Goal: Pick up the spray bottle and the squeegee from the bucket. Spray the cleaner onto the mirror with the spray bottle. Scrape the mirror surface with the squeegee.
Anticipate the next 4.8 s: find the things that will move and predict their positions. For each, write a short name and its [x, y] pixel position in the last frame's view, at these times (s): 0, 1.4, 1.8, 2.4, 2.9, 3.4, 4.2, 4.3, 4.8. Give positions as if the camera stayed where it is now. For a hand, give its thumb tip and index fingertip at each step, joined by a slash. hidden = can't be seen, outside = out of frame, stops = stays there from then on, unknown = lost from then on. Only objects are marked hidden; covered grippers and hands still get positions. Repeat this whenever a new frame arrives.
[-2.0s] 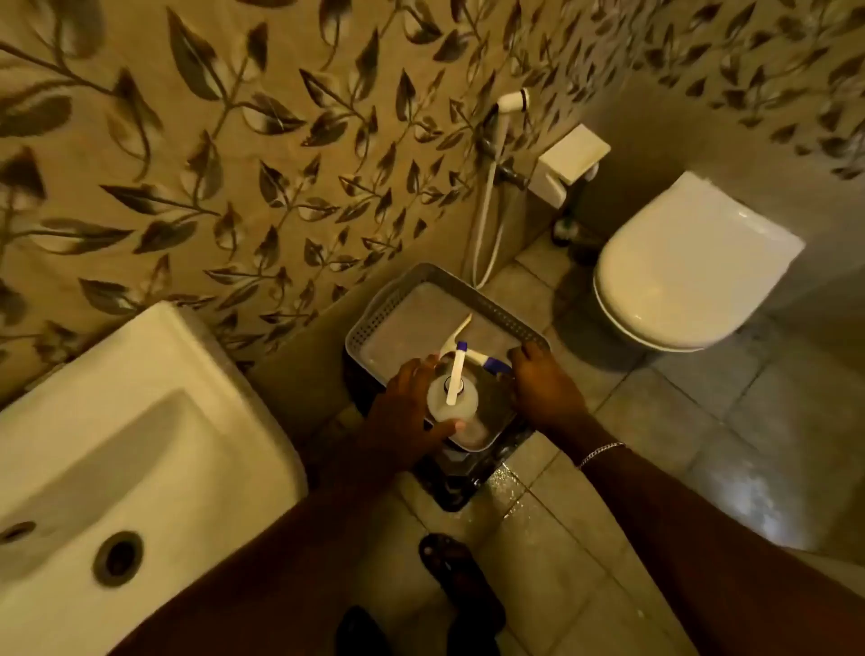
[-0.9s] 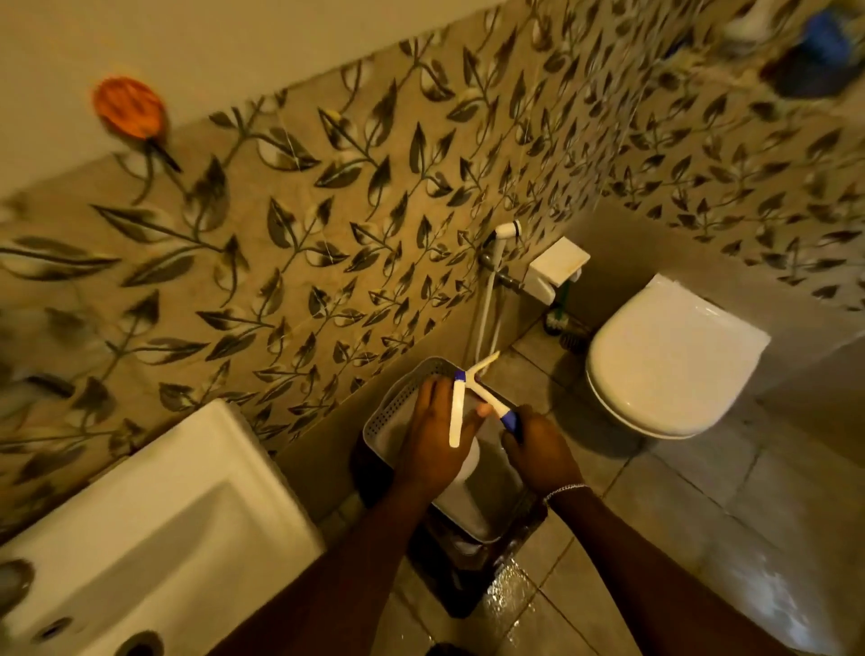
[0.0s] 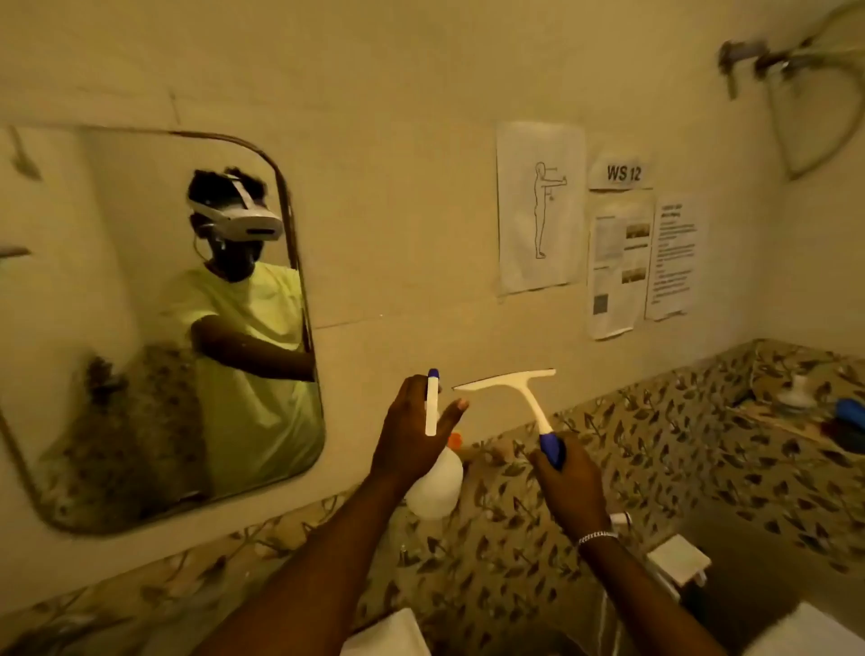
white spray bottle: [434, 460] [80, 430] [116, 455] [22, 643] [144, 616] [203, 631] outside outside outside
white squeegee with blue grip: [532, 406] [296, 231] [324, 235] [273, 280] [302, 293] [336, 299] [161, 298] [84, 264] outside
left hand: [462, 400]/[440, 397] [69, 264]/[88, 274] [126, 297]/[134, 326] [23, 474]/[41, 496] [175, 468]/[168, 505] [216, 487]/[220, 508] [30, 558]/[41, 578] outside/[15, 567] outside
right hand: [533, 455]/[541, 457] [265, 290]/[297, 292] [295, 289]/[325, 290] [243, 330]/[275, 333] [274, 343]/[307, 343] [332, 335]/[333, 346] [170, 337]/[156, 347] [97, 304]/[80, 318] outside

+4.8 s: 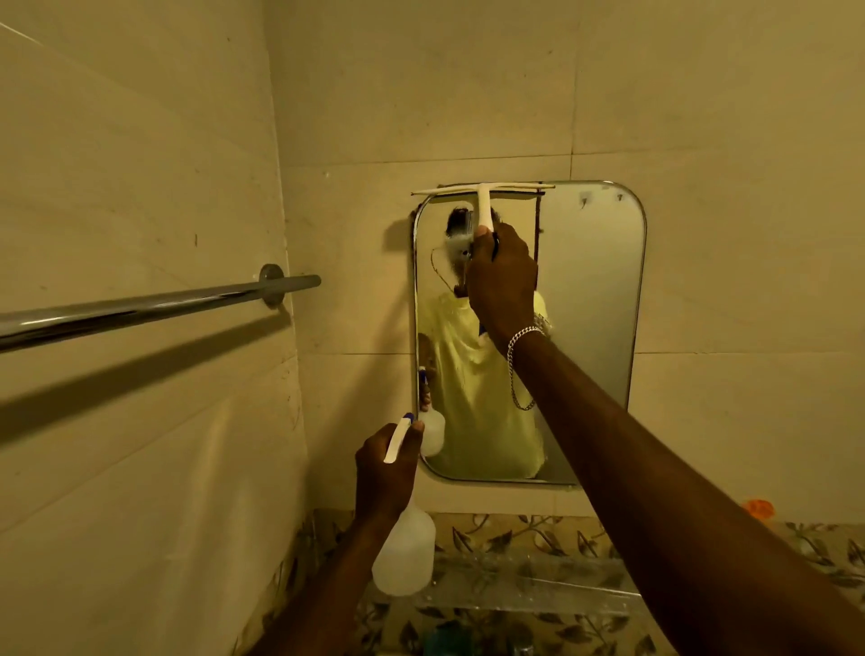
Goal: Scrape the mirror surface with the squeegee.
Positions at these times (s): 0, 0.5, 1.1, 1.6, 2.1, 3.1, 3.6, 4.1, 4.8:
white spray bottle: [403, 525] [396, 501] [375, 524] [407, 509] [413, 492] [426, 507] [469, 477] [483, 490] [561, 411]
white squeegee with blue grip: [485, 219] [476, 306] [483, 513] [554, 223] [549, 224] [592, 384] [626, 221] [609, 484] [621, 562]
left hand: [416, 423]/[419, 434] [404, 408]/[408, 415] [385, 428]/[389, 441] [418, 414]/[418, 414] [423, 400]/[424, 402] [439, 414]/[437, 418] [481, 392]/[483, 391] [493, 408]/[496, 414] [574, 326]/[570, 332]
right hand: [488, 226]/[483, 230] [475, 325]/[470, 323] [483, 543]/[480, 536] [556, 232]/[543, 245] [551, 237]/[541, 249] [596, 412]/[581, 425] [632, 231]/[617, 245] [614, 516]/[599, 521] [623, 597]/[611, 612]

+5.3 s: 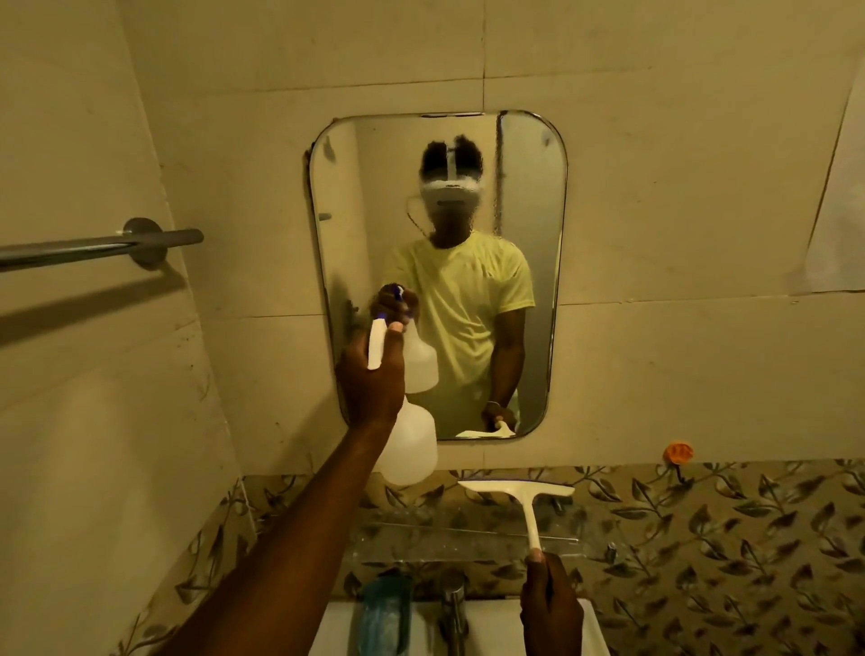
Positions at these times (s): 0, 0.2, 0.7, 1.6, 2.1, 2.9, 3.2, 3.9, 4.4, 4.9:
white spray bottle: [400, 419] [417, 446] [475, 482] [403, 548] [368, 516] [383, 492] [385, 484] [371, 480] [335, 460] [330, 456]
white squeegee with blue grip: [531, 522] [524, 529] [537, 537] [536, 543] [544, 239] [510, 192] [512, 381] [483, 261] [431, 149] [445, 389]
left hand: [392, 326]/[389, 332] [414, 351]/[415, 360] [500, 388]/[503, 400] [403, 450]/[406, 470] [370, 421]/[371, 427] [383, 405]/[381, 404] [385, 395]/[386, 394] [372, 386]/[377, 388] [334, 363]/[341, 366] [332, 365]/[341, 372]
right hand: [532, 551]/[521, 563] [525, 557]/[515, 569] [538, 566]/[529, 576] [537, 575]/[522, 593] [548, 260]/[525, 277] [515, 213]/[500, 213] [515, 412]/[505, 411] [487, 280]/[473, 284] [439, 159]/[439, 161] [442, 425]/[437, 415]

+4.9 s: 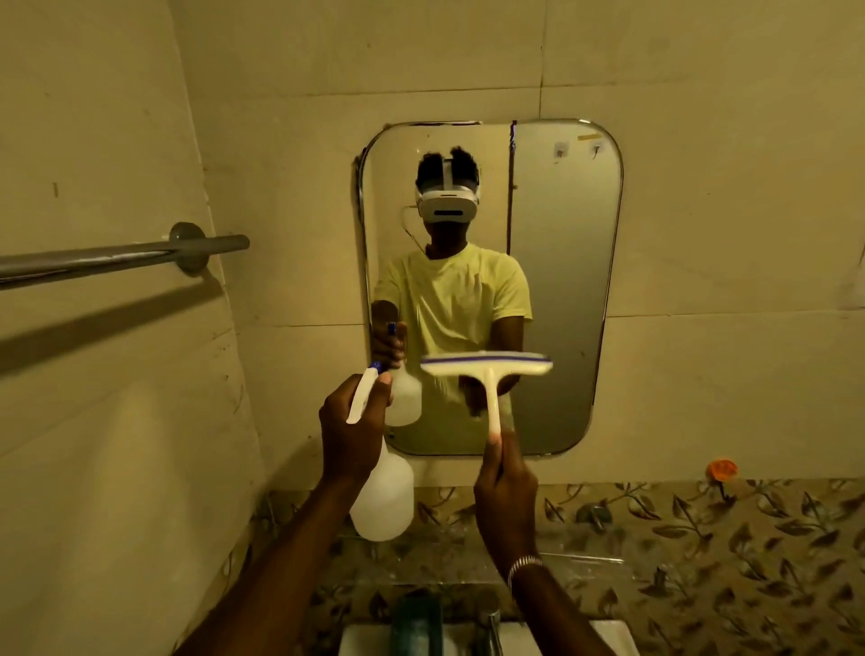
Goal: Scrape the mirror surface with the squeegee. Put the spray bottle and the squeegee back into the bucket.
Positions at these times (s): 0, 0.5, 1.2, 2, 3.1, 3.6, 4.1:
white spray bottle: [380, 472] [353, 463] [331, 454] [340, 481] [496, 521] [709, 618] outside
white squeegee with blue grip: [493, 403] [503, 377] [398, 228] [465, 480] [613, 451] [810, 568] outside
left hand: [381, 377]/[388, 384] [361, 363]/[365, 373] [334, 361]/[335, 360] [344, 383]/[347, 391] [523, 432]/[515, 436] [754, 551]/[708, 534] outside
right hand: [492, 440]/[484, 430] [503, 405]/[484, 414] [398, 253]/[404, 233] [470, 517]/[456, 512] [587, 489]/[617, 472] [801, 613]/[822, 602] outside

